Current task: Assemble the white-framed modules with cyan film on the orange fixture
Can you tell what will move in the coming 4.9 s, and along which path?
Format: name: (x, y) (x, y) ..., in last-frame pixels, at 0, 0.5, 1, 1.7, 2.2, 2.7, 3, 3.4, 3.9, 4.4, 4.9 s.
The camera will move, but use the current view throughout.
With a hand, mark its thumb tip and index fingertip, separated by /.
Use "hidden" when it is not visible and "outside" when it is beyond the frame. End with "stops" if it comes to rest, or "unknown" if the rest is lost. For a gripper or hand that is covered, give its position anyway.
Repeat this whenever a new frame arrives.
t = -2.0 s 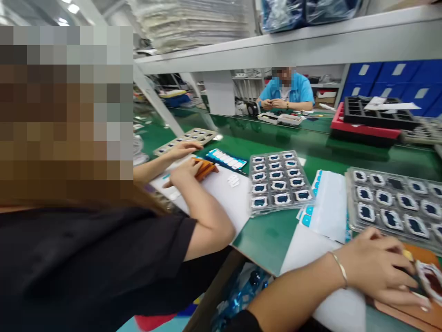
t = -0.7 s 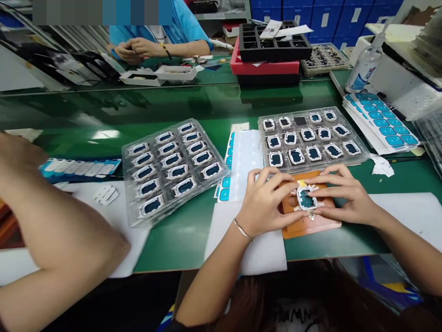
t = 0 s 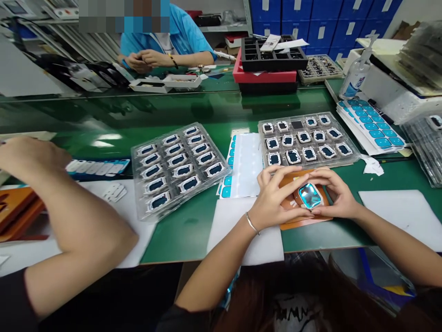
white-framed module: (310, 196) (313, 198) (312, 196) (312, 200) (312, 202) (312, 204) (312, 206) (313, 207) (313, 204) (312, 204) (317, 190)
left hand: (314, 215)/(310, 178) (308, 203)/(307, 196) (310, 207)/(314, 209) (318, 213)/(307, 189) (319, 217)/(309, 191) (322, 219)/(311, 194) (323, 221)/(313, 196) (325, 226)/(319, 203) (321, 219)/(310, 206) (320, 218)/(309, 194) (309, 211)/(308, 197)
right hand: (310, 212)/(308, 178) (308, 214)/(310, 182) (314, 216)/(308, 182) (319, 214)/(306, 186) (320, 216)/(303, 190) (322, 219)/(303, 193) (322, 220)/(303, 194) (322, 222)/(303, 196) (320, 223)/(303, 192) (320, 222)/(305, 193) (323, 205)/(311, 177)

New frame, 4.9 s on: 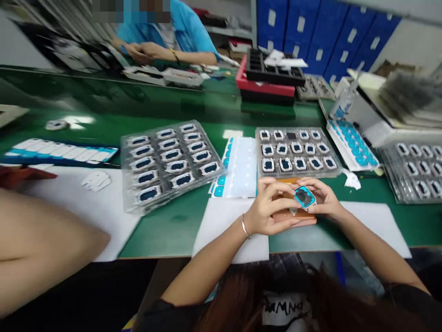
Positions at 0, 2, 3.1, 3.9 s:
white-framed module: (305, 196) (295, 136) stops
left hand: (297, 213)/(297, 201) (190, 303)/(189, 302) (227, 202)/(228, 187) (247, 192)/(248, 191)
right hand: (309, 209)/(301, 184) (249, 193)/(233, 168) (313, 170)/(311, 172) (306, 177)/(303, 174)

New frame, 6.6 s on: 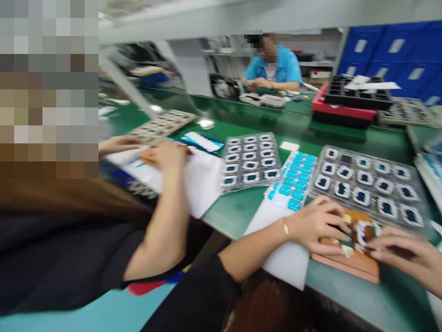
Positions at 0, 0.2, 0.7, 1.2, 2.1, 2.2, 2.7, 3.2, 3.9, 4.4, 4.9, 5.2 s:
white-framed module: (366, 234) (368, 227) (371, 227) (368, 228) (348, 227) (348, 228) (360, 231) (373, 225) (370, 229) stops
cyan film piece: (345, 236) (348, 234) (349, 232) (348, 230) (347, 230) (347, 230) (359, 232) (371, 226) (369, 229) stops
left hand: (347, 254)/(349, 243) (345, 254)/(349, 239) (347, 251)/(349, 238) (348, 250)/(348, 237) (347, 244)/(344, 217) (348, 245)/(343, 220) (357, 265)/(370, 214) (354, 254)/(372, 231) (297, 197)/(289, 190) stops
right hand: (371, 253)/(365, 251) (373, 242)/(366, 242) (379, 246)/(378, 232) (377, 245)/(369, 229) (353, 242)/(351, 230) (352, 244)/(351, 233) (356, 247)/(365, 218) (375, 244)/(366, 214) (376, 248)/(365, 218) stops

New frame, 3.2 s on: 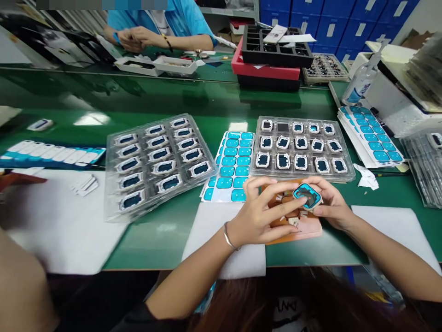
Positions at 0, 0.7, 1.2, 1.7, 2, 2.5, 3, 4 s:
cyan film piece: (238, 196) (238, 196) (238, 196) (238, 196) (238, 196) (238, 196) (238, 196) (242, 185)
left hand: (298, 230)/(308, 202) (241, 188)/(230, 184) (242, 190)/(234, 182) (241, 189)/(234, 181) (242, 189)/(234, 181) (242, 189)/(233, 180) (243, 187)/(234, 181) (252, 180)/(250, 178)

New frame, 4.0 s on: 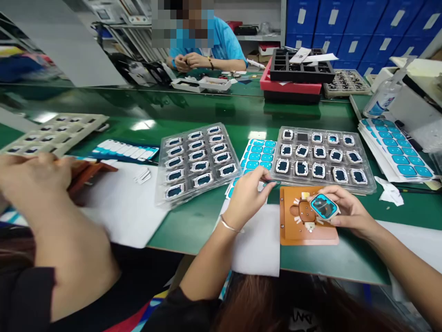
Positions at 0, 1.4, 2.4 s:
white-framed module: (324, 207) (332, 200) (304, 130)
cyan film piece: (324, 207) (332, 200) (304, 130)
cyan film piece: (264, 185) (309, 213) (307, 214)
left hand: (272, 182)/(271, 180) (295, 209)/(308, 215) (299, 221)/(310, 219)
right hand: (328, 222)/(320, 196) (337, 214)/(327, 189) (303, 137)/(298, 126)

